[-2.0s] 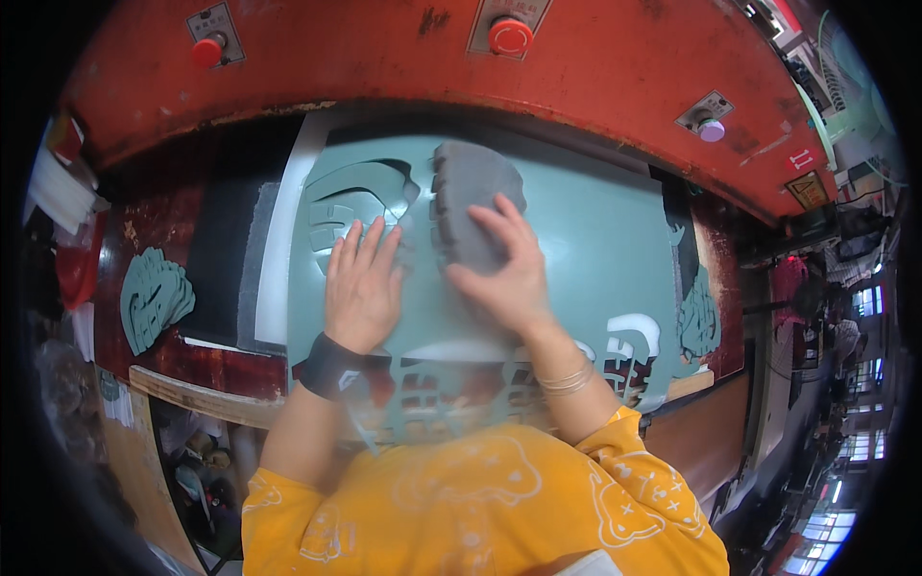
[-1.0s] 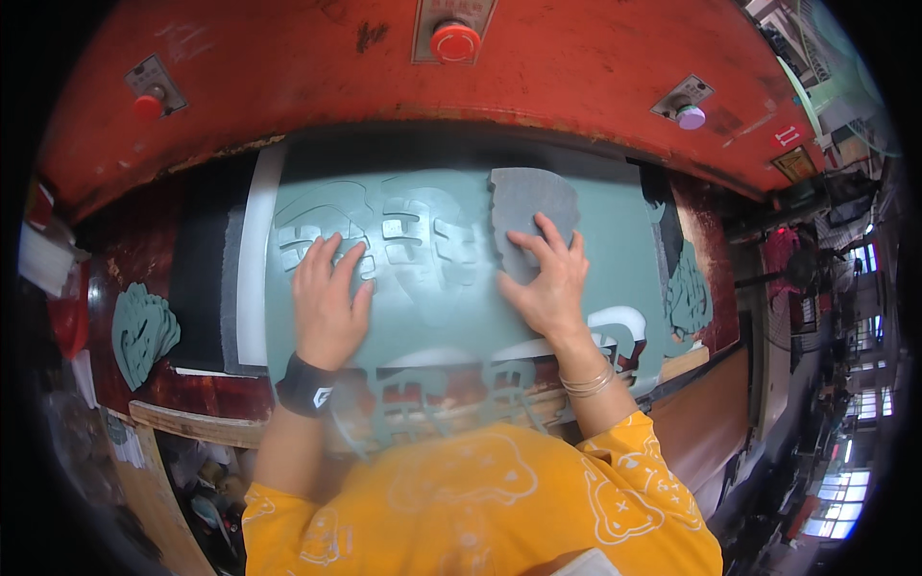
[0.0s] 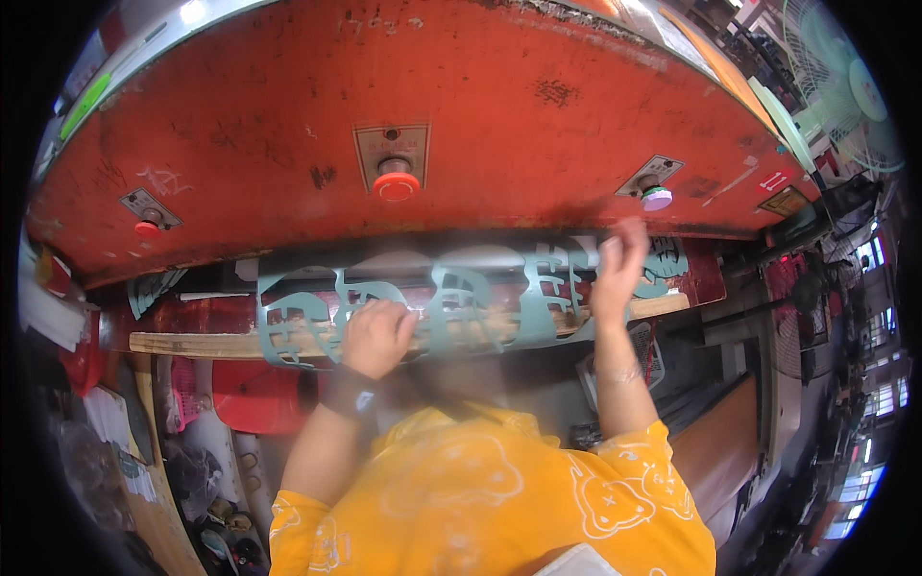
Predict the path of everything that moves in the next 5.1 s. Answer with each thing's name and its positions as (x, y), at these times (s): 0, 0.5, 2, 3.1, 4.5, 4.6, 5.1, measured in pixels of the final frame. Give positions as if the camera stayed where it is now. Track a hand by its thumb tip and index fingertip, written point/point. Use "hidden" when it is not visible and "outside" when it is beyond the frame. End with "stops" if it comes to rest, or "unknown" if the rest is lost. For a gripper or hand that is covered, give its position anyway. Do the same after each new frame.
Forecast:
gray metal cutting die: hidden hidden (568, 339) (574, 320) hidden hidden (582, 410)
large green sheet with cutouts: (432, 300) (450, 304) (457, 396) (457, 396) (459, 428) (461, 428) (479, 477)
sliding press table with white cutting board: (418, 281) (435, 288) (439, 376) (439, 376) (451, 389) (453, 388) (462, 429)
left hand: (412, 318)/(404, 322) (409, 316)/(402, 322) (483, 407)/(499, 371) (474, 422)/(480, 408) (424, 463)/(412, 467) (425, 464)/(412, 468) (467, 554)/(456, 550)
right hand: (604, 243)/(618, 225) (513, 336)/(517, 298) (587, 367)/(579, 315) (578, 339)/(587, 306) (546, 464)/(554, 453) (552, 470)/(557, 459) (548, 438)/(577, 396)

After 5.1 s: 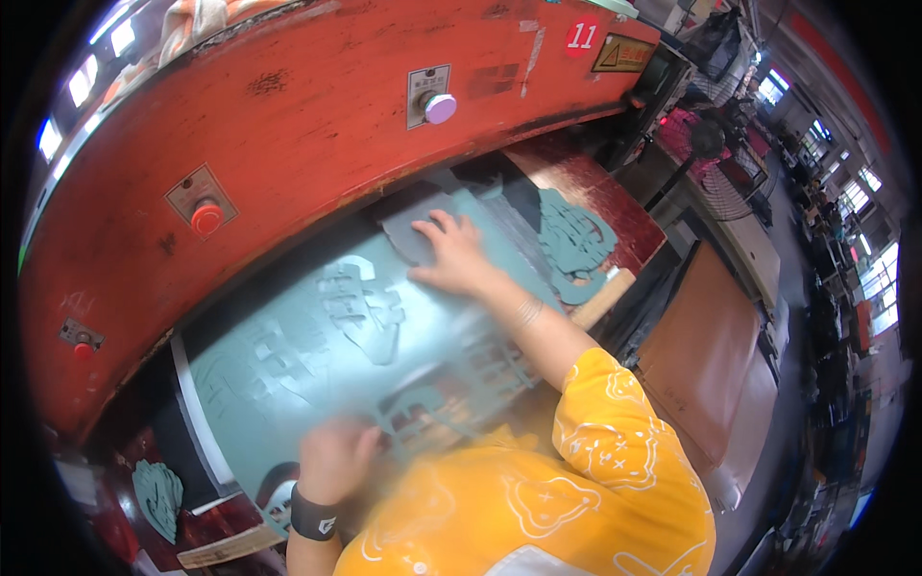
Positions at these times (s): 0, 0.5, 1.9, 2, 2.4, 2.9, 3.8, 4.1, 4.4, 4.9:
gray metal cutting die: (418, 223) (447, 269) (566, 252) stops
large green sheet with cutouts: (367, 346) (395, 387) (395, 387) (395, 387) (400, 396) (388, 400) (388, 412) (379, 421) stops
sliding press table with white cutting board: (360, 331) (356, 350) stops
bunch of green cut shoe pieces: hidden hidden (450, 298) (445, 302) (263, 272) (394, 383) (238, 309) (162, 379) (323, 443) (320, 444)
left hand: (378, 433)/(368, 434) (451, 412)/(455, 382) (432, 288)/(439, 272) (421, 289)/(431, 271) (249, 277)/(264, 250) (423, 444)/(438, 413) (176, 299)/(180, 270) (228, 404)/(216, 363) (365, 497)/(388, 471) (373, 485)/(383, 452)
right hand: (416, 278)/(418, 224) (459, 302)/(453, 255) (459, 305)/(473, 295) (461, 292)/(474, 291) (488, 277)/(493, 283) (484, 280)/(492, 284) (427, 329)/(445, 332) (433, 321)/(450, 325) stops

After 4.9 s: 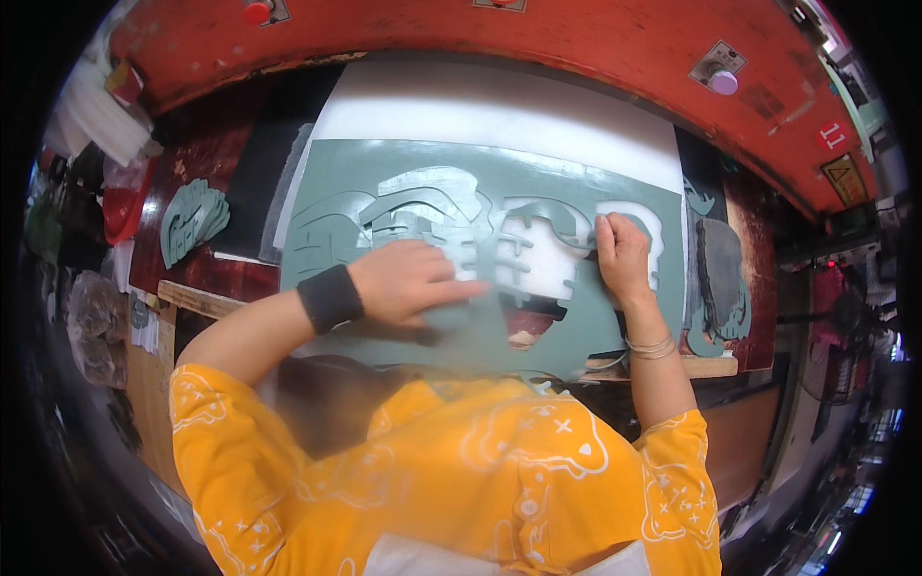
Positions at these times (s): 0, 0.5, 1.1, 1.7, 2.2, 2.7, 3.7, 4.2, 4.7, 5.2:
large green sheet with cutouts: (483, 262) (473, 261) (473, 261) (441, 260) (442, 254) (438, 249) (396, 237) (405, 242) (388, 249) (437, 257)
bunch of green cut shoe pieces: (425, 230) (374, 141) (421, 140) (276, 154) (318, 247) (325, 244) (290, 201) (261, 164) (152, 151) (227, 149)
left hand: (433, 305)/(474, 282) (299, 102)/(347, 85) (377, 88)/(421, 88) (283, 221)/(313, 194) (307, 319)/(346, 296) (335, 339)/(355, 304) (250, 186)/(270, 167) (201, 154)/(219, 139) (121, 120)/(133, 109) (259, 135)/(252, 117)
right hand: (600, 219)/(610, 236) (565, 194)/(581, 192) (449, 161)/(477, 174) (479, 207)/(497, 220) (382, 319)/(390, 317) (398, 306)/(389, 308) (287, 223)/(293, 198) (339, 301)/(346, 285) (401, 247)/(403, 239) (511, 197)/(520, 200)

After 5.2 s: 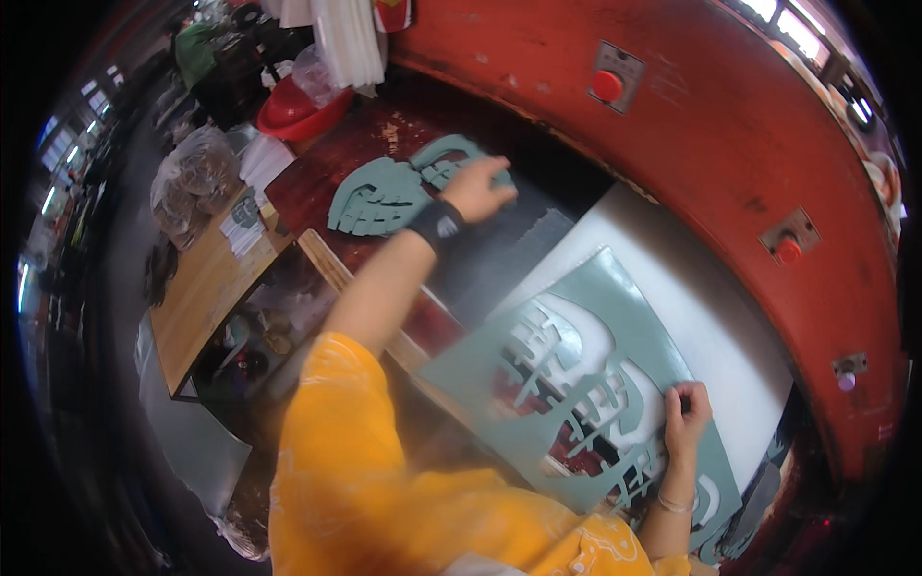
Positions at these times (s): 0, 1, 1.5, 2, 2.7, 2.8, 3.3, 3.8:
green cut shoe piece: hidden (377, 200) (540, 303) (532, 317) stops
green cut shoe piece: hidden hidden (378, 195) (377, 197) (377, 190) (377, 195) (378, 195) (301, 117)
left hand: (507, 185)/(508, 160) (376, 197)/(378, 199) (536, 365)/(555, 335) (426, 232)/(420, 211) (375, 187)/(372, 158) (411, 227)/(414, 200) (407, 224)/(410, 187) (280, 117)/(287, 98)

